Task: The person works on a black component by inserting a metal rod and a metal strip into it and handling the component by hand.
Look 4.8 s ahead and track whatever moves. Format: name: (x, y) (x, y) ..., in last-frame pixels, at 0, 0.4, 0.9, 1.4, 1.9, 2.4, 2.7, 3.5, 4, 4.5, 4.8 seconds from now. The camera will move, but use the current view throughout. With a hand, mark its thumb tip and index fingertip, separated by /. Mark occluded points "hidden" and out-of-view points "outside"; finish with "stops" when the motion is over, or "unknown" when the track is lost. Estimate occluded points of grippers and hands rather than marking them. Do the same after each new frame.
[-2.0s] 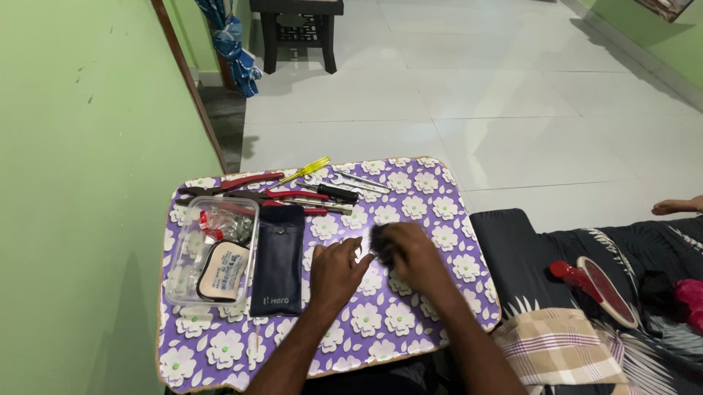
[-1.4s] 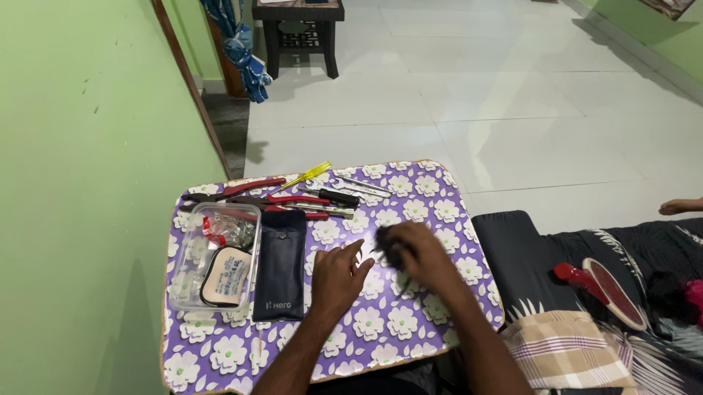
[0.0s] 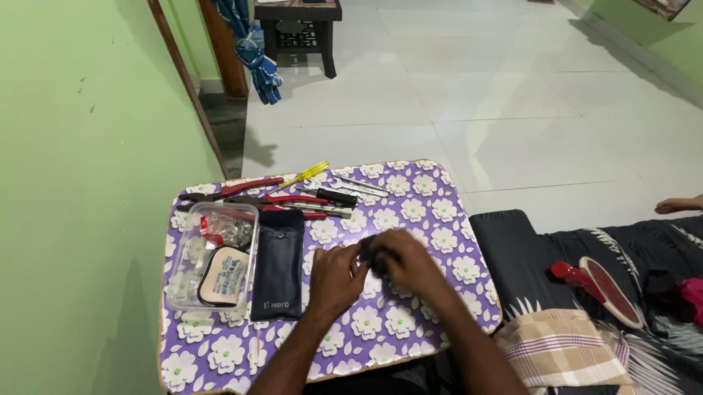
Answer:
black cloth-like component: (373, 253) (388, 242) (386, 241) (371, 249) (386, 240) (382, 242) (380, 242) (383, 243) (368, 250) (388, 245) (375, 249)
left hand: (366, 267)/(365, 251) (371, 264)/(364, 246) (371, 265)/(364, 246) (370, 263)/(360, 255) (370, 261)/(363, 253) (366, 253)/(360, 251) (368, 256)/(360, 237) (370, 262)/(366, 256) (368, 264)/(361, 264) (369, 261)/(362, 239) (368, 262)/(367, 247)
right hand: (386, 261)/(373, 250) (391, 247)/(383, 238) (396, 242)/(387, 234) (381, 256)/(373, 244) (397, 246)/(389, 233) (392, 246)/(385, 233) (390, 248)/(384, 234) (389, 248)/(379, 234) (388, 249)/(374, 238) (396, 251)/(385, 237) (386, 256)/(376, 242)

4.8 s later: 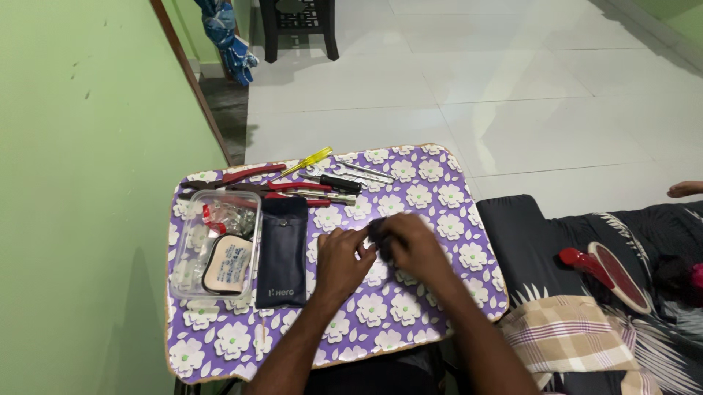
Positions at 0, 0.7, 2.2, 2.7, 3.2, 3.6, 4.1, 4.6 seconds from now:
black cloth-like component: (381, 237) (392, 236) (405, 224) (390, 227) (378, 236) (394, 226) (400, 223) (374, 236)
left hand: (374, 250)/(373, 235) (376, 247)/(367, 236) (373, 248)/(371, 227) (379, 244)/(370, 236) (379, 248)/(370, 243) (381, 249)/(371, 243) (382, 252)/(373, 239) (374, 252)/(366, 248)
right hand: (392, 244)/(382, 230) (399, 237)/(392, 225) (414, 229)/(405, 213) (403, 233)/(394, 219) (391, 243)/(381, 227) (399, 235)/(388, 222) (411, 227)/(403, 213) (386, 243)/(380, 229)

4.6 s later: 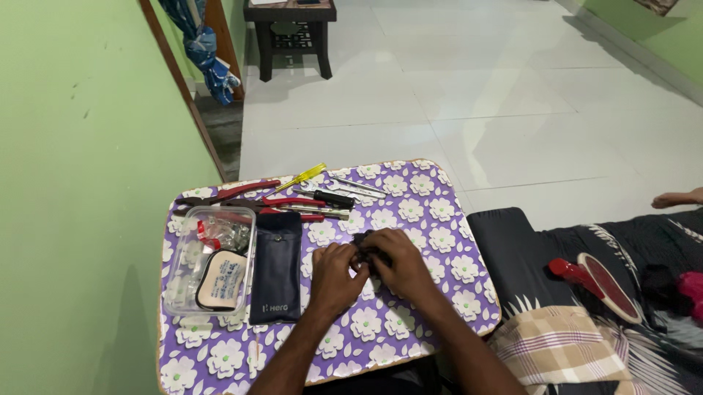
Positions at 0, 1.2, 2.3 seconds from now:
black cloth-like component: (365, 249) (379, 264) (383, 245)
left hand: (366, 265)/(358, 261) (358, 266)/(367, 245) (373, 267)/(366, 243)
right hand: (377, 256)/(371, 242) (388, 272)/(375, 263) (388, 257)/(378, 245)

